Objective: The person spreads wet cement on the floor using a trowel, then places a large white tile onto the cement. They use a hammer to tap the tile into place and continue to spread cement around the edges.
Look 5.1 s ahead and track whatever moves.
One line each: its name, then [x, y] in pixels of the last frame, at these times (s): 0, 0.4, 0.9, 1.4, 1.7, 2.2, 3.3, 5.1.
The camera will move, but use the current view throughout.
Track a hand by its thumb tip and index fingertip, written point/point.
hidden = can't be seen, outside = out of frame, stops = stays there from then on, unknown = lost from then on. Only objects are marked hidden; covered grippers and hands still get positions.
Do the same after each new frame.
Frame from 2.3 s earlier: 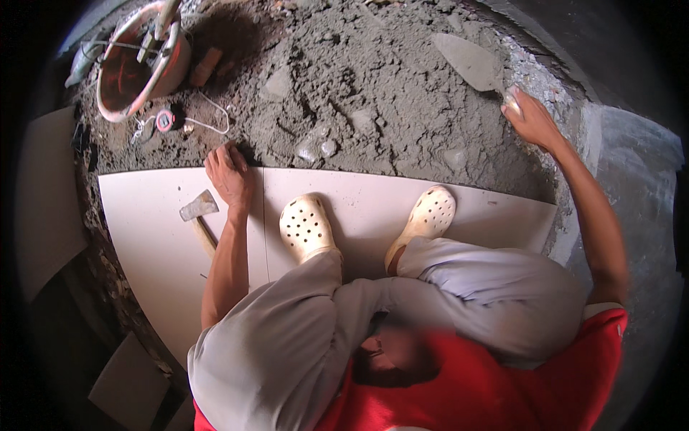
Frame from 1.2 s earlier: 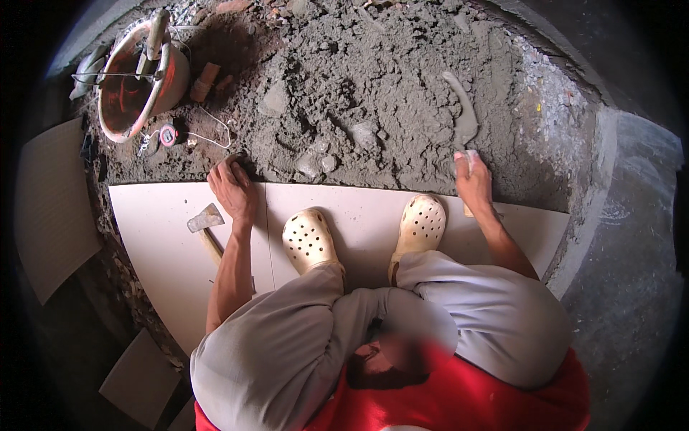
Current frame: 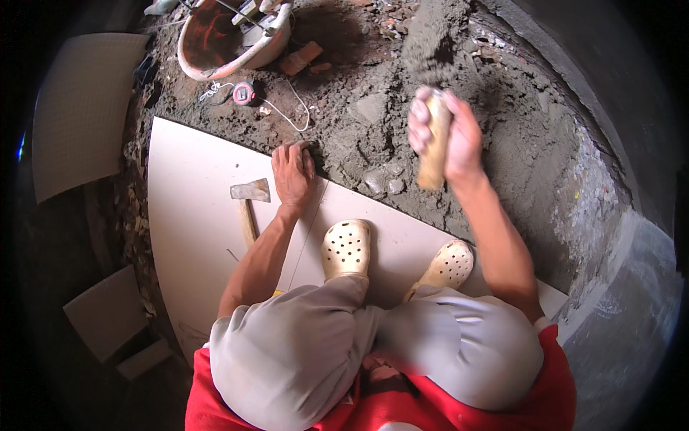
steel trowel with wooden handle: [433, 67] [453, 81] [419, 128] [458, 107] [437, 92] [414, 152] [409, 191] [530, 107]
right hand: [450, 93]/[422, 99] [472, 109]/[460, 117] [454, 148]/[463, 140] [484, 128]/[495, 122] [462, 113]/[471, 109] [445, 171]/[457, 170] [436, 206]/[437, 208] [544, 127]/[548, 133]

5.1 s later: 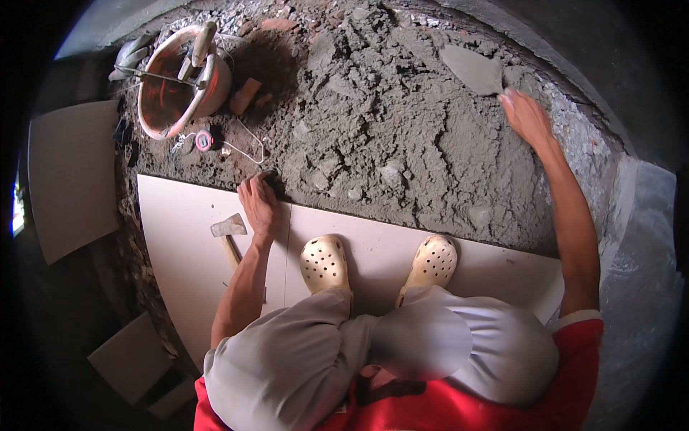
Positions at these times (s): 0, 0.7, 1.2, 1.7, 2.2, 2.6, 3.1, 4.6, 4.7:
steel trowel with wooden handle: [481, 74] [417, 20] [380, 42] [393, 32] [493, 72] [476, 61] [509, 110] [386, 156] [416, 153]
right hand: [500, 91]/[509, 97] [433, 26]/[441, 32] [405, 53]/[418, 57] [416, 50]/[426, 57] [511, 85]/[519, 91] [499, 85]/[503, 94] [517, 132]/[522, 142] [403, 177]/[400, 188] [420, 175]/[415, 186]

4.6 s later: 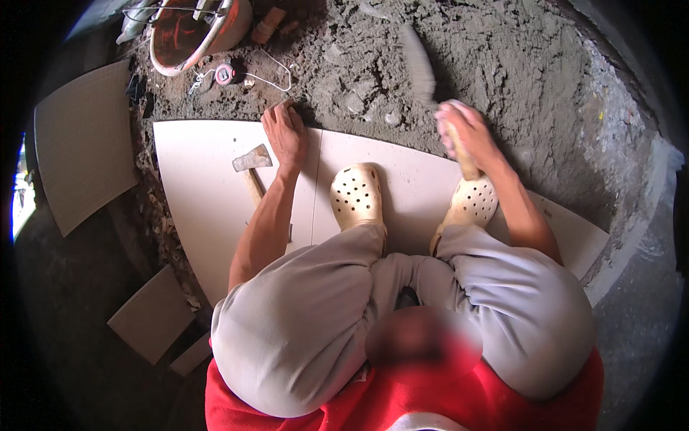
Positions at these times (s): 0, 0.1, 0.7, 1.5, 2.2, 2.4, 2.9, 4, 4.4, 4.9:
steel trowel with wooden handle: [425, 86] [458, 85] [450, 90] [346, 118] [449, 136] [485, 146] [489, 163] [486, 140] [490, 152] [540, 184]
left hand: [293, 110]/[291, 101] [293, 110]/[292, 101] [296, 113]/[294, 102] [296, 111]/[295, 103] [293, 112]/[291, 102] [291, 111]/[290, 103] [289, 113]/[289, 104] [286, 111]/[283, 101] [267, 78]/[262, 62] [346, 45]/[359, 28]
right hand: [444, 108]/[440, 121] [463, 107]/[457, 120] [452, 112]/[446, 124] [381, 129]/[383, 141] [471, 155]/[468, 167] [504, 164]/[500, 175] [508, 180]/[507, 186] [513, 171]/[516, 173] [506, 178]/[497, 190] [555, 210]/[542, 217]

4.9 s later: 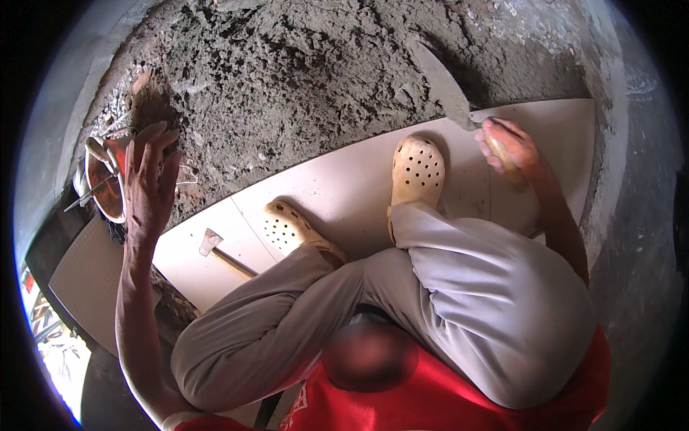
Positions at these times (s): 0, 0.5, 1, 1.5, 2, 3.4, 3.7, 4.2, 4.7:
steel trowel with wooden handle: [454, 102] [430, 6] [492, 82] [499, 94] [520, 82] [515, 107] [490, 82] [496, 97] [430, 77]
left hand: [171, 153]/[167, 136] [223, 150]/[223, 133] [219, 144]/[216, 130] [218, 145]/[214, 131] [215, 158]/[210, 144] stops
right hand: [489, 118]/[483, 134] [474, 36]/[475, 14] [524, 108]/[524, 90] [536, 114]/[540, 100] [555, 96]/[552, 111] [550, 134]/[558, 122] [520, 94]/[525, 80] [526, 106]/[530, 92] [464, 93]/[476, 84]

